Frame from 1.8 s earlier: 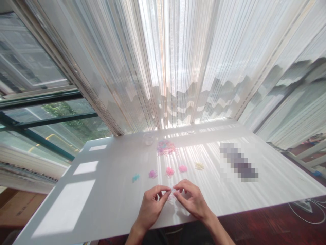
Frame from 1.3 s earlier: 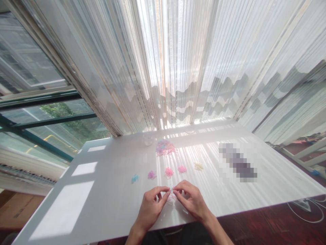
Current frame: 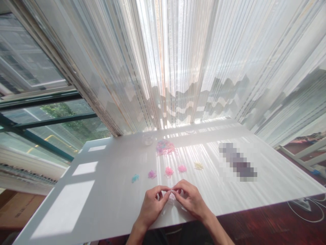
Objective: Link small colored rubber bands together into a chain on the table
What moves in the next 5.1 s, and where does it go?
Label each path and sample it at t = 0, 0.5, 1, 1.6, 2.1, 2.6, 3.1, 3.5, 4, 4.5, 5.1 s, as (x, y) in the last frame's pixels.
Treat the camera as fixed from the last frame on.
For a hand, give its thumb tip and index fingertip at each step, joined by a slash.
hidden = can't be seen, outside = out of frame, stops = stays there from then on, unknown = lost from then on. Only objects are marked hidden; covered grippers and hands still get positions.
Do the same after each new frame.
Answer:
blue rubber band: hidden hidden hidden hidden (169, 189) (169, 190) (170, 190) (163, 186) (147, 182) (136, 176) hidden
left hand: (170, 192)/(171, 192) (168, 192)/(170, 192) (167, 192)/(169, 191) (166, 191)/(168, 190) (166, 190)/(167, 191) (166, 191)/(167, 192) (166, 192)/(168, 190) (162, 189)/(162, 188) (145, 184)/(146, 184) (134, 179)/(135, 176) (132, 179)/(132, 174)
right hand: (173, 191)/(172, 192) (173, 191)/(172, 193) (172, 191)/(171, 191) (172, 192)/(171, 192) (173, 191)/(171, 192) (172, 191)/(171, 193) (173, 191)/(172, 193) (166, 184)/(165, 187) (166, 179)/(164, 181) (167, 181)/(164, 185) (168, 182)/(164, 187)

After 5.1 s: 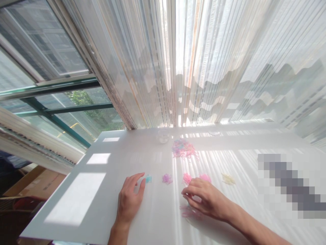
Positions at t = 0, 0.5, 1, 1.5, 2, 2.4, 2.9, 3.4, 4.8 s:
left hand: (144, 180)/(144, 175) (149, 178)/(148, 171) (151, 180)/(148, 178) (151, 180)/(150, 176) (151, 181)/(152, 177) (151, 186)/(153, 182) (177, 206)/(180, 206) (176, 203)/(179, 208) (186, 211)/(189, 212)
right hand: (188, 195)/(183, 199) (188, 194)/(184, 199) (188, 195)/(185, 198) (188, 194)/(184, 197) (188, 189)/(185, 191) (198, 190)/(194, 193) (202, 208)/(197, 206) (204, 208)/(199, 208) (203, 212)/(198, 214)

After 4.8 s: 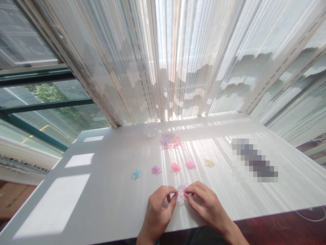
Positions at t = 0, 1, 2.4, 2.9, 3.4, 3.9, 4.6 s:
pink rubber band: (180, 193) (182, 193) (174, 168) (174, 169) (182, 175) (189, 186) (178, 177)
left hand: (174, 195)/(177, 195) (177, 195)/(178, 196) (171, 168)/(173, 168) (171, 170)/(173, 170) (180, 175)/(181, 176) (188, 187)/(188, 187) (177, 178)/(179, 178)
right hand: (189, 193)/(184, 195) (189, 192)/(186, 195) (190, 188)/(187, 192) (190, 189)/(187, 192) (190, 188)/(186, 188) (195, 187)/(192, 183) (194, 186)/(190, 185)

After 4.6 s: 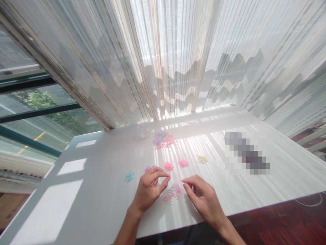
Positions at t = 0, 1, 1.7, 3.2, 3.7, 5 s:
left hand: (168, 178)/(171, 178) (163, 177)/(166, 177) (163, 198)/(165, 201) (172, 193)/(174, 190) (171, 194)/(174, 191) (172, 195)/(174, 194)
right hand: (186, 184)/(182, 184) (184, 185)/(181, 188) (182, 190)/(178, 192) (180, 190)/(178, 194) (180, 192)/(176, 188) (179, 194)/(174, 195)

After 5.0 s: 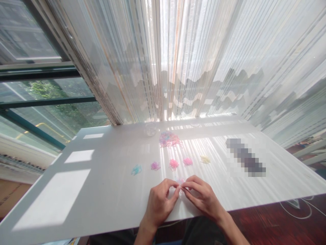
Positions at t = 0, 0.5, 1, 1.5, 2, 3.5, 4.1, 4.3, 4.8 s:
yellow rubber band: hidden (182, 185) (204, 162) (207, 159) hidden hidden hidden hidden hidden
purple rubber band: hidden hidden hidden hidden hidden (179, 185) (170, 179) (167, 177) (165, 174)
left hand: (178, 188)/(179, 187) (178, 188)/(179, 188) (176, 187)/(177, 187) (175, 186)/(177, 187) (168, 190)/(170, 186) (176, 186)/(178, 187) (168, 178)/(168, 180) (164, 176)/(164, 177) (164, 177)/(162, 176)
right hand: (185, 188)/(181, 188) (186, 186)/(184, 188) (206, 164)/(205, 165) (209, 159)/(208, 160) (188, 183)/(184, 183) (187, 184)/(184, 186) (189, 180)/(187, 182) stops

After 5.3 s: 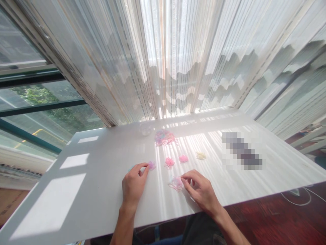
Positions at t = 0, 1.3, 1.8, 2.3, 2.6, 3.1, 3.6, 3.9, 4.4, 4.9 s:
pink rubber band: hidden hidden hidden (175, 181) (171, 177) (165, 164) (167, 166) (167, 166) (166, 164) (166, 163)
left hand: (147, 166)/(147, 166) (173, 185)/(175, 182) (173, 185)/(175, 184) (172, 185)/(175, 183) (169, 181)/(171, 179) (159, 167)/(162, 165) (161, 168)/(163, 168) (162, 169)/(163, 168) (162, 170)/(163, 164) (160, 171)/(162, 160)

